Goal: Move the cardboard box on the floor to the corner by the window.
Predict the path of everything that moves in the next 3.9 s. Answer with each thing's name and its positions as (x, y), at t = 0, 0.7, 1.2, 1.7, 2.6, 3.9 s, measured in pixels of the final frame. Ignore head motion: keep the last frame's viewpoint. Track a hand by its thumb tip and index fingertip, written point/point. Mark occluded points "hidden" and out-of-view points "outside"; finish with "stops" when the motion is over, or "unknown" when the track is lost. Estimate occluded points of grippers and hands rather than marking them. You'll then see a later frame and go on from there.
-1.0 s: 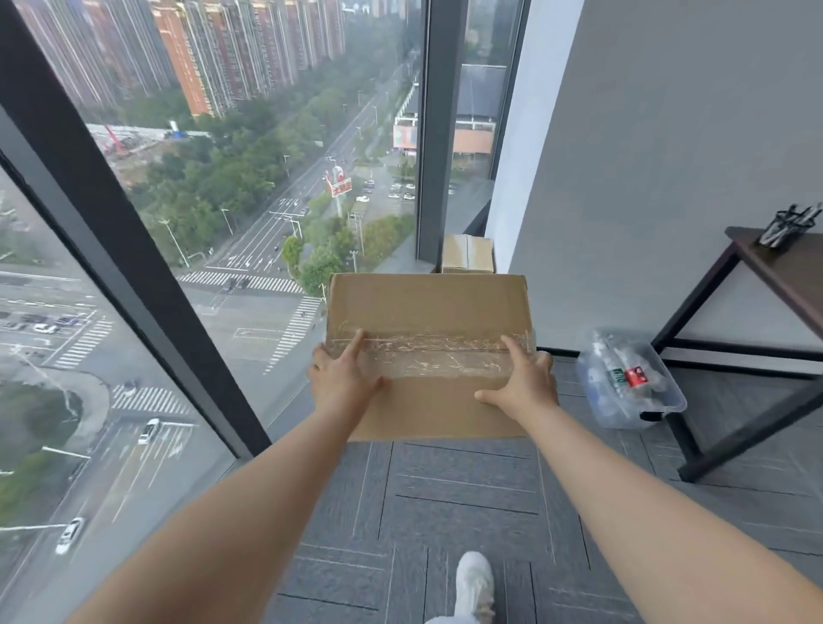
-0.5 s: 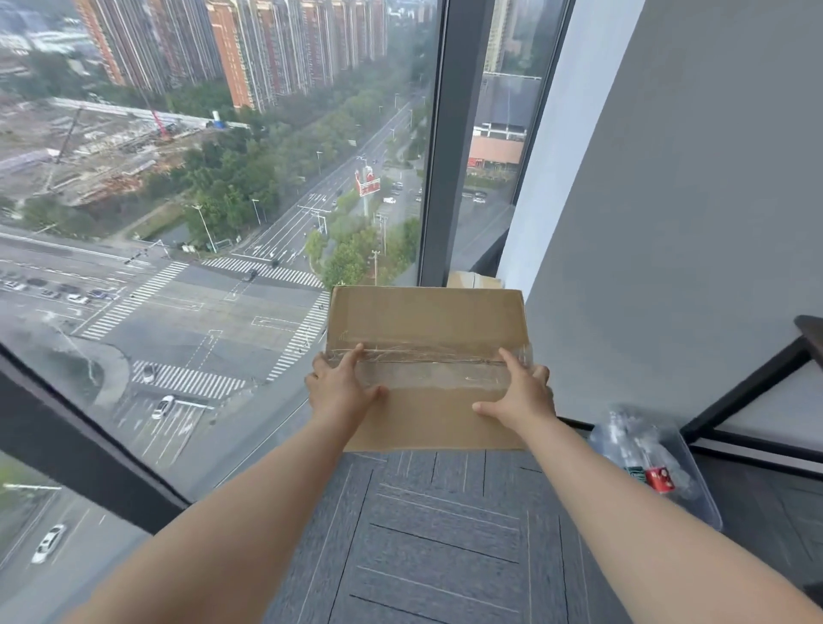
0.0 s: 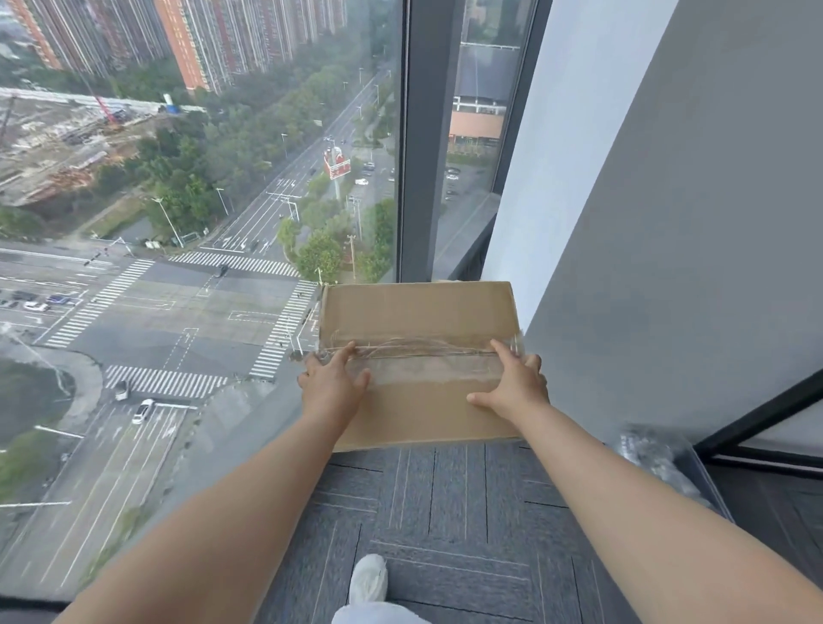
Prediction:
taped brown cardboard box: (422, 363) (421, 283) (431, 280) (433, 281) (433, 285) (459, 282)
left hand: (364, 366)/(352, 342) (377, 270)/(372, 270) (390, 280)/(379, 278) (405, 288)/(392, 277) (407, 298)/(398, 290) (422, 299)/(416, 297)
right hand: (465, 394)/(494, 339) (447, 307)/(471, 278) (452, 286)/(471, 268) (451, 286)/(470, 274) (452, 291)/(461, 280) (479, 315)/(490, 308)

